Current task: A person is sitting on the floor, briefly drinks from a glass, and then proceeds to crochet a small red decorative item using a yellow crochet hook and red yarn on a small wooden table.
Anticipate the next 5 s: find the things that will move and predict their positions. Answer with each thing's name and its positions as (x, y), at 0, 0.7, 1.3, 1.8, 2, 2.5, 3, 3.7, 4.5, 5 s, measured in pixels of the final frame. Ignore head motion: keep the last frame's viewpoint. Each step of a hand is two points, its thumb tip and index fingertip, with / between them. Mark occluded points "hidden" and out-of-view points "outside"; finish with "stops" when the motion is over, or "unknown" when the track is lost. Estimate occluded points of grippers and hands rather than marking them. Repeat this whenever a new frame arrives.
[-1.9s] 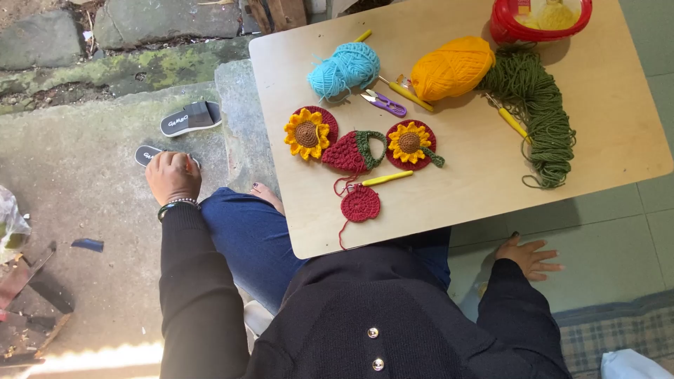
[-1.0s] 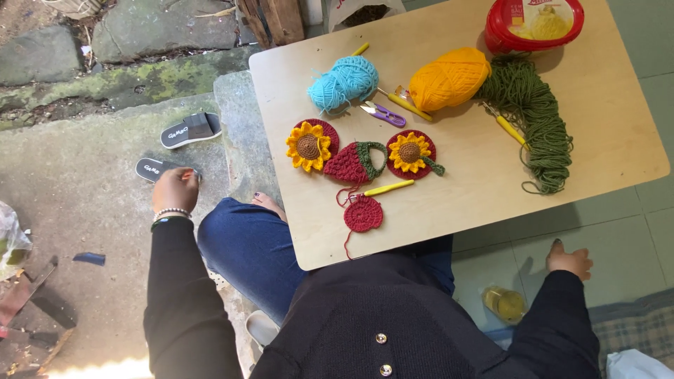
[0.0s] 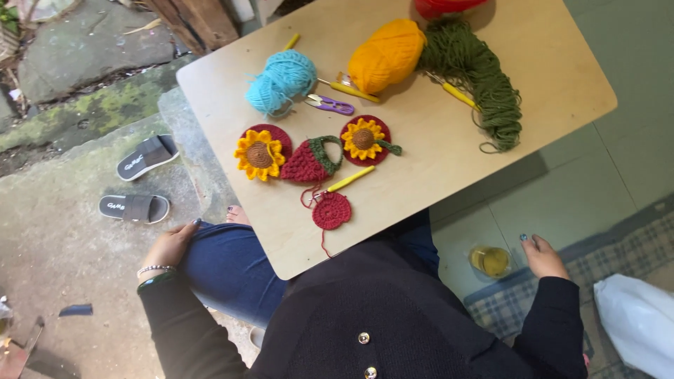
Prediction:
glass of yellow drink: (491, 261) (495, 265) (492, 261) (492, 244) (474, 255) (351, 348) outside outside outside (445, 329)
left hand: (199, 221)/(201, 230) (197, 217)/(204, 230) (194, 217)/(202, 230) (194, 217)/(200, 231) (193, 217)/(200, 231) (187, 222)/(195, 234) (183, 225)/(191, 236) (182, 223)/(186, 241) (183, 224)/(187, 241) (179, 225)/(188, 236)
right hand: (525, 236)/(534, 235) (480, 259)/(528, 275) (478, 254)/(513, 258) (479, 244)/(525, 213) (470, 261)/(507, 196) (360, 346)/(363, 248) outside/(330, 296) outside/(339, 364) outside/(353, 358) (507, 311)/(518, 199)

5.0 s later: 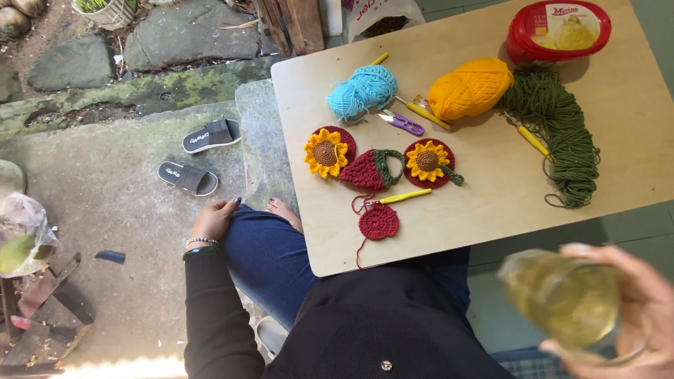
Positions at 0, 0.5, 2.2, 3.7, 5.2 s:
glass of yellow drink: (569, 300) (590, 284) (478, 312) (478, 312) hidden
red crochet circle: (378, 221) (378, 221) (378, 221) (361, 191) (395, 223)
yellow crochet hook: (402, 197) (402, 197) (402, 197) (383, 166) (441, 194)
left hand: (238, 198)/(242, 211) (240, 196)/(237, 214) (297, 215)/(287, 203) (352, 187)/(340, 141) (360, 194)/(370, 184)
right hand: (555, 360)/(593, 246) (560, 280)/(622, 286) unknown

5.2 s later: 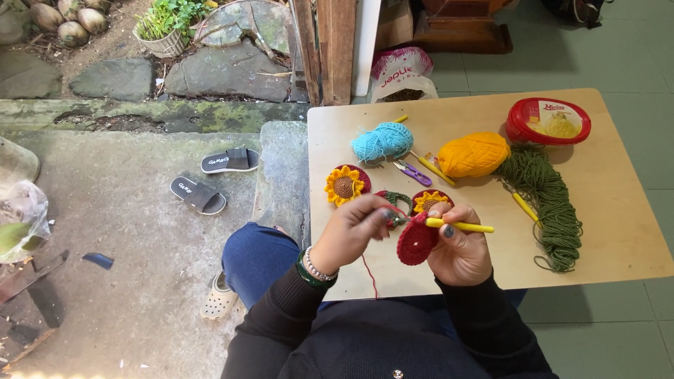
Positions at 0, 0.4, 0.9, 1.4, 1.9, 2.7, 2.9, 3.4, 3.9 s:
red crochet circle: (417, 240) (417, 226) (428, 251) (420, 255) (429, 245) (442, 234) (444, 235) (439, 237) (423, 231)
yellow crochet hook: (455, 225) (461, 220) (465, 230) (461, 238) (474, 238) (489, 244) (492, 246) (488, 248) (467, 240)
left hand: (390, 211)/(399, 205) (394, 238)/(406, 235) (402, 265)/(425, 247) (380, 245)/(425, 217) (396, 198)/(428, 221) (440, 259)/(448, 192) (434, 260)/(455, 194) (415, 264)/(453, 197) (425, 222)/(421, 173)
right hand: (441, 227)/(446, 220) (449, 220)/(452, 213) (455, 235)/(456, 225) (447, 243)/(447, 234) (460, 239)/(463, 232) (476, 239)/(485, 234) (480, 241)/(489, 235) (477, 245)/(486, 238) (455, 234)/(461, 225)

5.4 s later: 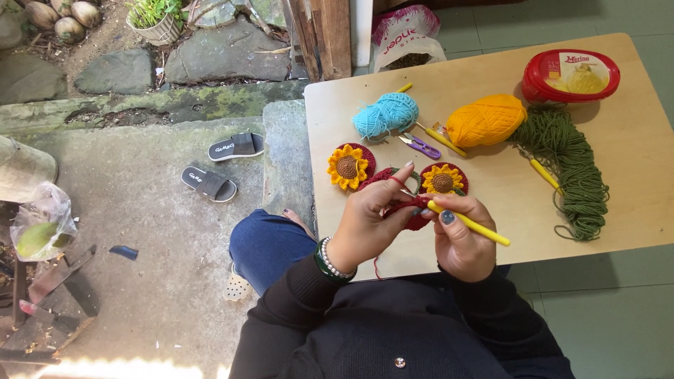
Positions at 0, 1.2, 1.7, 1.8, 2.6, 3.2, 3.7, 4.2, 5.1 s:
red crochet circle: (411, 214) (408, 229) (404, 236) (402, 237) (409, 230) (405, 226) (405, 221) (407, 226) (413, 218)
yellow crochet hook: (463, 220) (472, 232) (485, 250) (485, 251) (472, 226) (462, 217) (462, 217) (471, 216) (459, 225)
left hand: (420, 209)/(415, 169) (412, 226)/(409, 178) (401, 239)/(422, 192) (400, 238)/(425, 192) (409, 220)/(415, 186) (421, 230)/(413, 182) (423, 235)/(419, 189) (410, 227)/(413, 186) (419, 221)/(404, 167)
right hand: (447, 216)/(441, 202) (453, 233)/(444, 220) (457, 250)/(450, 242) (458, 252)/(450, 243) (457, 226)/(445, 214) (456, 214)/(443, 201) (452, 213)/(438, 198) (459, 213)/(444, 199) (448, 219)/(444, 202)

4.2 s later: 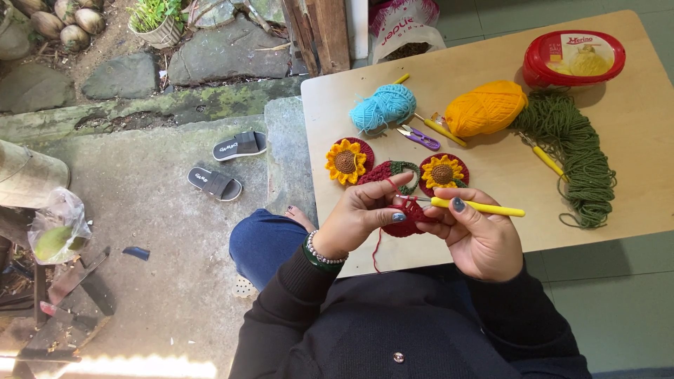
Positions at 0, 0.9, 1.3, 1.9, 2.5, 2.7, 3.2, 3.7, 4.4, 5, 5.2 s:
red crochet circle: (404, 218) (411, 209) (411, 211) (409, 215) (407, 233) (401, 239) (401, 232) (405, 214) (412, 209) (406, 223) (405, 221)
yellow crochet hook: (470, 205) (459, 215) (464, 215) (466, 223) (479, 241) (481, 241) (485, 223) (458, 214) (461, 211) (484, 205) (488, 212)
left hand: (408, 219)/(409, 177) (417, 213)/(399, 158) (420, 217)/(401, 162) (413, 221)/(399, 164) (402, 238)/(413, 176) (395, 239)/(417, 183) (392, 231)/(419, 209) (410, 219)/(394, 156) (419, 211)/(418, 180) (409, 228)/(418, 192) (409, 226)/(417, 190)
right hand: (458, 203)/(442, 189) (447, 210)/(443, 192) (451, 211)/(444, 198) (450, 221)/(443, 211) (450, 239)/(448, 232) (453, 243)/(449, 238) (467, 228)/(455, 225) (445, 211)/(438, 200) (450, 203)/(447, 190) (465, 210)/(453, 207) (463, 214)/(451, 210)

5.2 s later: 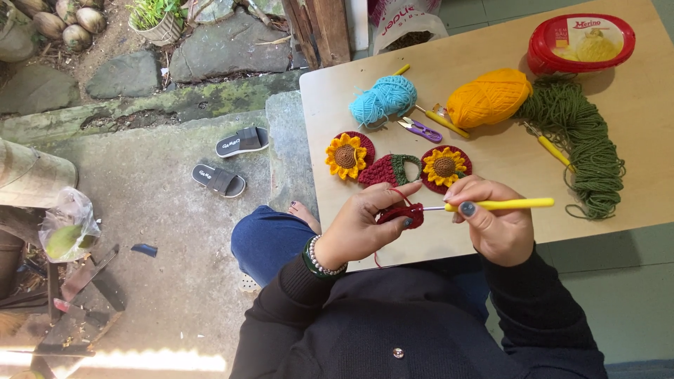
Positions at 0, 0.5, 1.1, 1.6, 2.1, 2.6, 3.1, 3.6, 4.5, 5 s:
red crochet circle: (404, 216) (408, 211) (399, 203) (409, 207) (409, 198) (404, 202) (401, 201) (400, 198) (391, 226) (398, 211)
yellow crochet hook: (490, 205) (435, 251) (462, 256) (461, 204) (462, 193) (458, 195) (455, 194) (447, 209) (478, 228) (452, 208)
left hand: (409, 220)/(416, 184) (414, 222)/(416, 175) (395, 201)/(412, 176) (409, 207)/(414, 171) (414, 196)/(413, 167) (411, 208)/(411, 175) (410, 205)/(404, 180) (411, 197)/(403, 173) (396, 225)/(408, 174) (404, 207)/(396, 158)
right hand: (463, 207)/(452, 203) (412, 221)/(410, 224) (434, 240)/(430, 237) (450, 201)/(442, 192) (450, 187)/(438, 179) (444, 188)/(433, 181) (440, 190)/(430, 181) (439, 206)/(433, 193) (454, 230)/(444, 223) (443, 203)/(430, 194)

